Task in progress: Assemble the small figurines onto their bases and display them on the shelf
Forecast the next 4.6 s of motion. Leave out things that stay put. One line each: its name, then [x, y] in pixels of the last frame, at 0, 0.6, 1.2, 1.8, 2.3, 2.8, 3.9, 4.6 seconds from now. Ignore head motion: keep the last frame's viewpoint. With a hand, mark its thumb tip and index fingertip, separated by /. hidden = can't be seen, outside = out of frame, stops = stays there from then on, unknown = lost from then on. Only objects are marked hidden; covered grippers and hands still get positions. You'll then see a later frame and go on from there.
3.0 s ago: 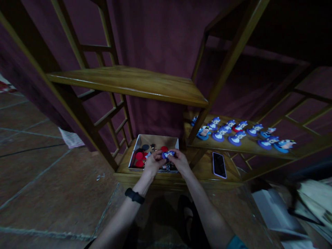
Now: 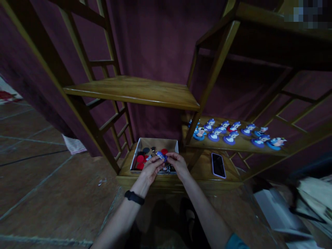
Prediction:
small white and purple duck figurine with round purple base: [162, 157] [164, 157] [167, 160] [168, 160] [169, 160] [166, 157] stops
left hand: [165, 161]/[163, 157] [166, 162]/[165, 157] [169, 163]/[169, 158] [173, 165]/[168, 161] [167, 162]/[166, 160] [165, 161]/[163, 160] [169, 162]/[166, 157] [167, 162]/[165, 157]

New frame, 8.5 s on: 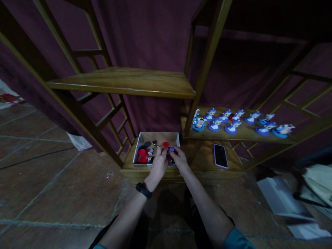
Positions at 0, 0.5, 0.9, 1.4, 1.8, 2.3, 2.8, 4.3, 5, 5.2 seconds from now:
left hand: [166, 158]/[170, 148] [165, 159]/[171, 149] [166, 158]/[171, 150] [166, 159]/[171, 151] [167, 159]/[172, 151] [168, 159]/[172, 152] [167, 159]/[172, 152] [172, 158]/[172, 150] stops

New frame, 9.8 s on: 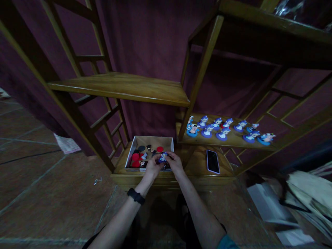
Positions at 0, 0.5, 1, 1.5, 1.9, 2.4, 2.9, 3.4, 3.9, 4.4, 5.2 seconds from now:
small white and purple duck figurine with round purple base: [163, 158] [163, 156] [160, 155] [160, 156] [160, 156] stops
left hand: [165, 164]/[164, 156] [160, 159]/[160, 156] [158, 159]/[158, 155] [158, 159]/[158, 156] [158, 159]/[158, 156] [158, 159]/[158, 156] [159, 161]/[159, 155] [160, 160]/[159, 156] [159, 159]/[158, 157] [160, 159]/[161, 157] [157, 157]/[160, 155]

